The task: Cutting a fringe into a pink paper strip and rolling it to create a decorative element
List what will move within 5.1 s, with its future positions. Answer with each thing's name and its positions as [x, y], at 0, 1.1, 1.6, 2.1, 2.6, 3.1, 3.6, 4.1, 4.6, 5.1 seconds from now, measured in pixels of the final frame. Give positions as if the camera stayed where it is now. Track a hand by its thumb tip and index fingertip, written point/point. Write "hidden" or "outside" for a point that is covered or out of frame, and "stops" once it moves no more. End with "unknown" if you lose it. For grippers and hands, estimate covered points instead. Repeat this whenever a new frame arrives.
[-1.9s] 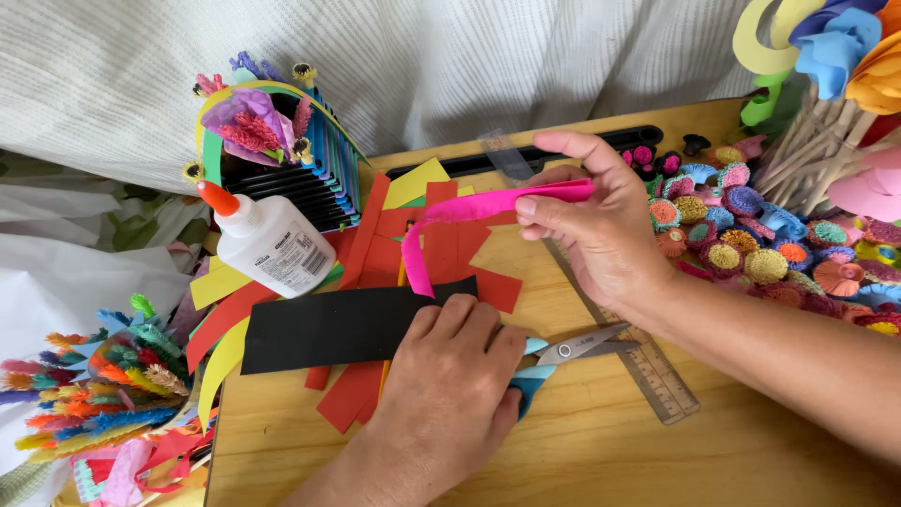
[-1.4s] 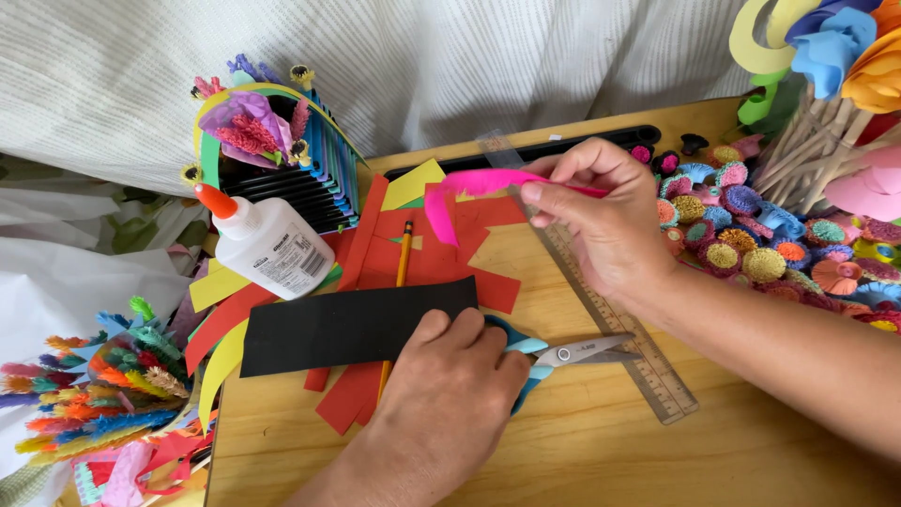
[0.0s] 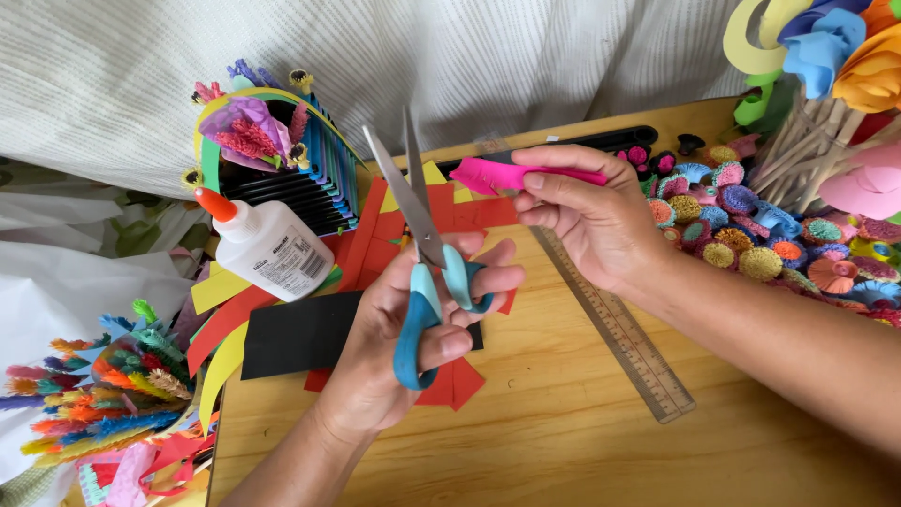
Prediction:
pink paper strip: [504, 175] [504, 185] [513, 172] [519, 172] [492, 226] [488, 229] stops
blue-handled scissors: [429, 246] [448, 266] [499, 282] [493, 283] stops
left hand: [469, 342]/[478, 243] [527, 349]/[484, 288] [507, 351]/[502, 268] [509, 349]/[498, 288] [507, 351]/[501, 292] [507, 352]/[500, 310] [507, 351]/[489, 338] [507, 345]/[493, 339] [511, 356]/[498, 328] [502, 343]/[492, 333]
right hand: [530, 184]/[518, 155] [527, 196]/[522, 166] [545, 191]/[549, 157] [552, 188]/[556, 160] [520, 237]/[525, 214] [516, 243]/[521, 219] [516, 244]/[521, 223] [514, 243]/[528, 222] stops

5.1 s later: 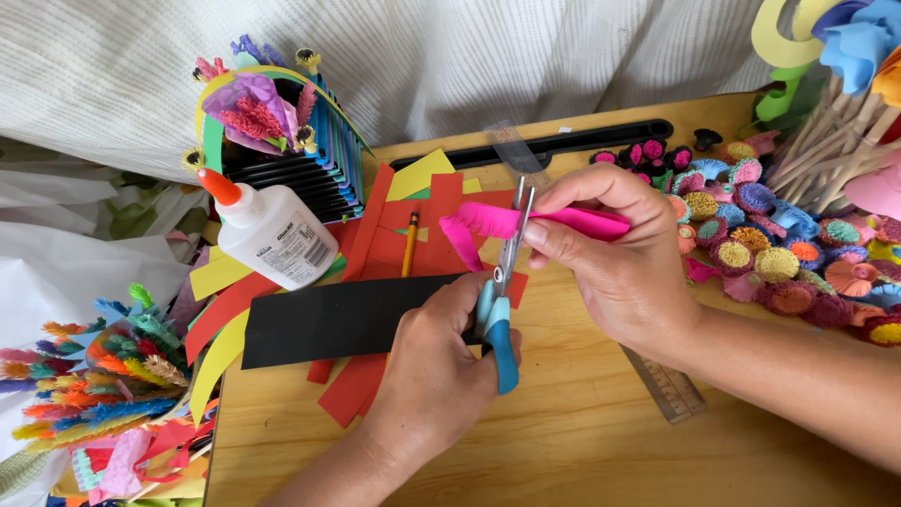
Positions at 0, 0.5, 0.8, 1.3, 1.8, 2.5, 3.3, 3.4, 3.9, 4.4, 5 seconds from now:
left hand: [512, 336]/[502, 326] [512, 339]/[507, 325] [518, 347]/[513, 320] [516, 345]/[512, 324] [516, 341]/[515, 321] [520, 355]/[514, 321] [519, 352]/[504, 324] [523, 355]/[517, 320] [518, 350]/[513, 320] [515, 340]/[515, 319] [510, 342]/[509, 319]

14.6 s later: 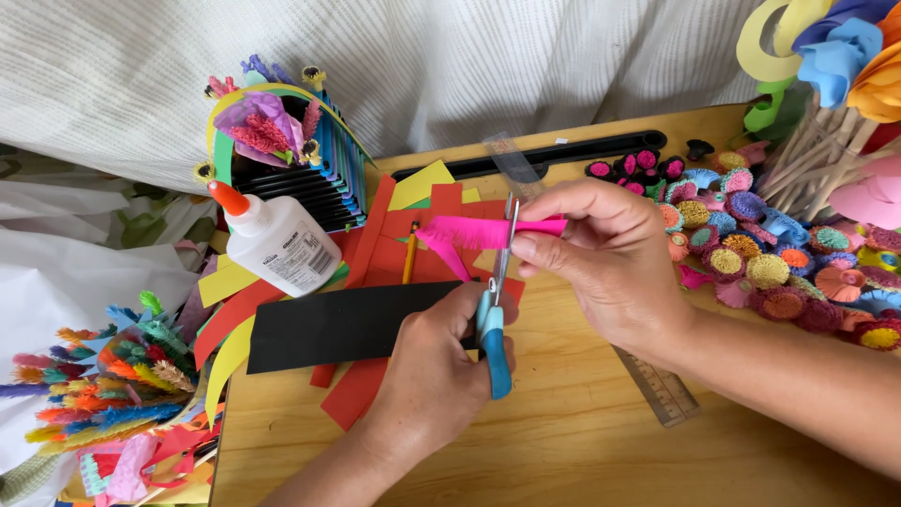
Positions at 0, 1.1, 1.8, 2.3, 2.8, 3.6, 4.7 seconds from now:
left hand: [508, 344]/[512, 325] [513, 360]/[511, 323] [508, 351]/[508, 323] [514, 358]/[504, 328] [511, 356]/[511, 326] [515, 365]/[510, 324] [502, 341]/[505, 326]

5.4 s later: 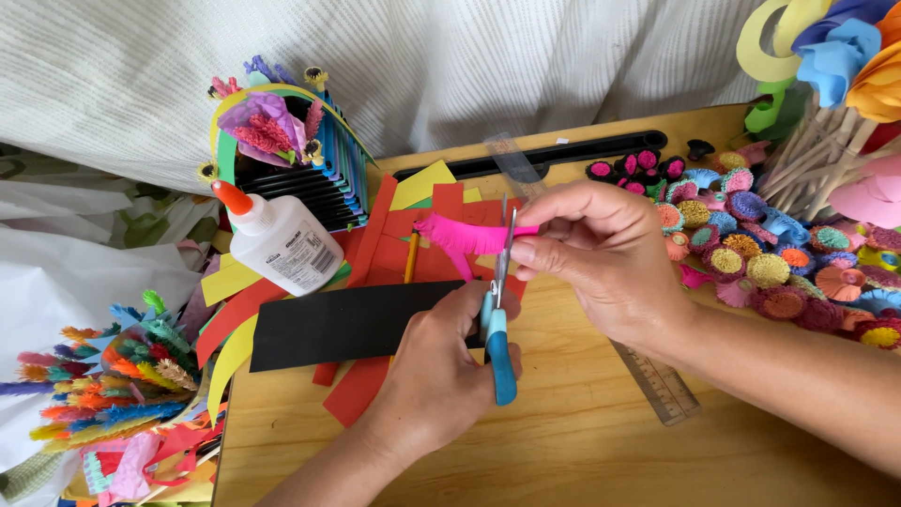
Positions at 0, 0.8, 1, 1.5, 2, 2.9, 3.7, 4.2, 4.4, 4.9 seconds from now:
pink paper strip: [455, 234] [452, 234] [451, 229] [451, 235] [450, 234] [447, 232] [450, 227] [448, 230] [466, 221] [473, 214]

